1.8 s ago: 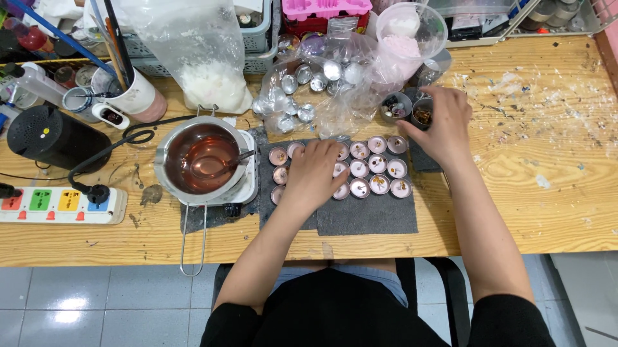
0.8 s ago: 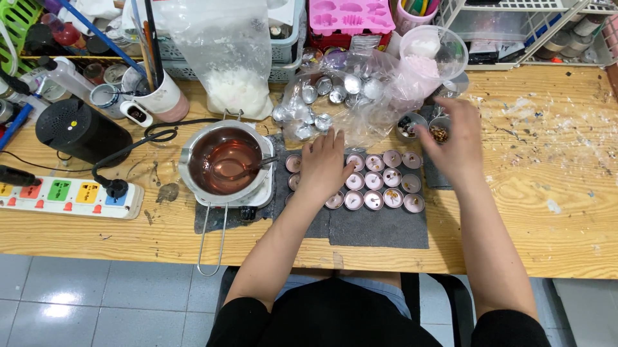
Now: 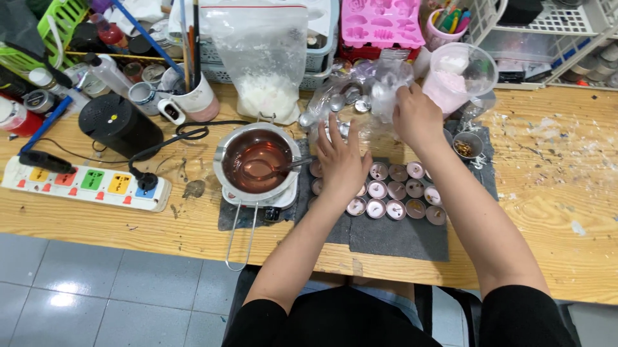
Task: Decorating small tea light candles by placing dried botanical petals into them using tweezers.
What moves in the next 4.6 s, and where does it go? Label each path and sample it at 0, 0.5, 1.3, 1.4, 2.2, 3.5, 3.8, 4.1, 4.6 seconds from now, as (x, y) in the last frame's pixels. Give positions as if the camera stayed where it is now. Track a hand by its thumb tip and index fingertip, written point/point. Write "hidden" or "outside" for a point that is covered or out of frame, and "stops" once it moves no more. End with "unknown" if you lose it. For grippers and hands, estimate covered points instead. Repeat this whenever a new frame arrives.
clear plastic bag of empty tea light tins: (359, 101) (362, 101) (375, 97) (376, 97) (365, 103) (372, 99) (378, 108) (377, 103) (379, 112)
empty aluminium tea light tin: (306, 120) (306, 120) (309, 117) (312, 107) hidden hidden hidden hidden hidden
left hand: (368, 154)/(351, 120) (382, 165)/(362, 125) (372, 173)/(357, 136) (371, 172)/(356, 137) (356, 152)/(336, 122) (387, 129)/(396, 116) (379, 139)/(379, 107) (361, 109)/(362, 108) (366, 111)/(368, 105)
right hand: (396, 105)/(401, 96) (341, 120)/(330, 98) (313, 133)/(298, 103) (313, 124)/(302, 95) (367, 116)/(363, 82) (400, 86)/(390, 79) (384, 109)/(379, 103) (388, 97)/(380, 84) (390, 105)/(394, 91)

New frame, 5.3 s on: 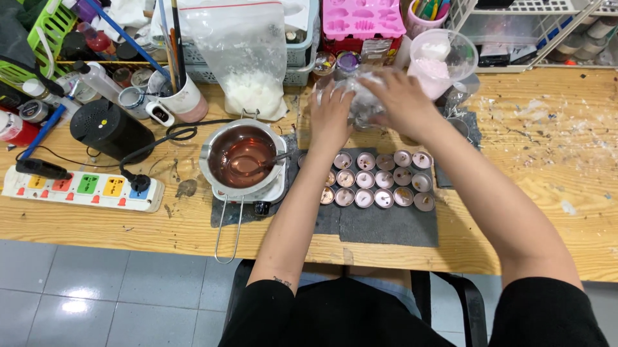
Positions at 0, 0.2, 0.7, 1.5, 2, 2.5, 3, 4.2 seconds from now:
metal spoon: (265, 162) (265, 162) (265, 162) (265, 162) (265, 162) (263, 149) (262, 161) (257, 168)
left hand: (350, 127)/(352, 93) (351, 128)/(350, 94) (361, 243)/(360, 228) (289, 252)/(305, 249) (210, 224)/(247, 219) (230, 219)/(255, 219) (245, 223)/(263, 221) (248, 227)/(266, 221)
right hand: (375, 122)/(363, 80) (406, 127)/(408, 96) (420, 227)/(442, 193) (394, 211)/(403, 195) (283, 171)/(278, 150) (264, 171)/(253, 160) (272, 161)/(262, 157) (266, 190)/(250, 178)

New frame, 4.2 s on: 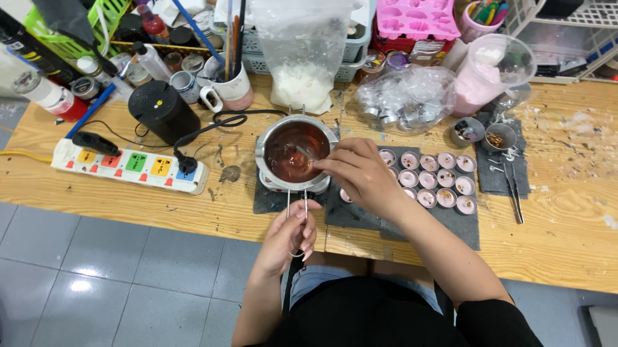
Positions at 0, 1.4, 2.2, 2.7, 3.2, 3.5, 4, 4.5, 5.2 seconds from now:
steel melting pot with wire handle: (296, 151) (300, 150) (457, 60) (496, 26) (490, 22) (497, 23) (522, 19) (516, 18) (496, 52)
metal spoon: (307, 156) (321, 160) (492, 81) (537, 47) (541, 43) (545, 41) (566, 45) (561, 46) (536, 71)
left hand: (304, 211)/(319, 207) (302, 207)/(311, 213) (444, 120)/(442, 137) (482, 83)/(472, 100) (476, 79)/(460, 88) (479, 80)/(463, 87) (466, 86)/(463, 84) (471, 86)/(466, 87) (475, 104)/(474, 117)
right hand: (331, 175)/(319, 161) (346, 168)/(338, 159) (565, 83)/(549, 77) (604, 45)/(590, 44) (602, 44)/(588, 42) (602, 45)/(589, 41) (607, 51)/(595, 46) (616, 57)/(604, 51) (606, 90)/(596, 76)

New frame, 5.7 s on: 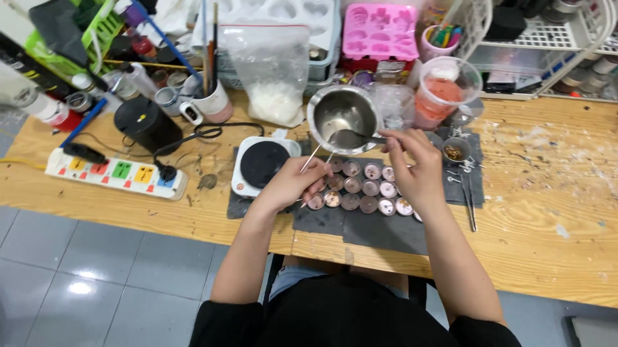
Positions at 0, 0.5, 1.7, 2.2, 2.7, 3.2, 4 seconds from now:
steel melting pot with wire handle: (344, 119) (265, 153) (255, 154) stops
metal spoon: (362, 138) (284, 159) (270, 162) stops
left hand: (327, 168)/(328, 179) (258, 200)/(265, 206) (195, 213)/(238, 206) (297, 237)/(297, 226) (328, 223)/(321, 212) (381, 223)/(380, 211) (396, 175)/(406, 153)
right hand: (389, 140)/(383, 131) (305, 165)/(297, 154) (463, 213)/(467, 207) (412, 224)/(438, 205) (412, 218)/(436, 202) (436, 210)/(454, 196) (439, 185)/(440, 157)

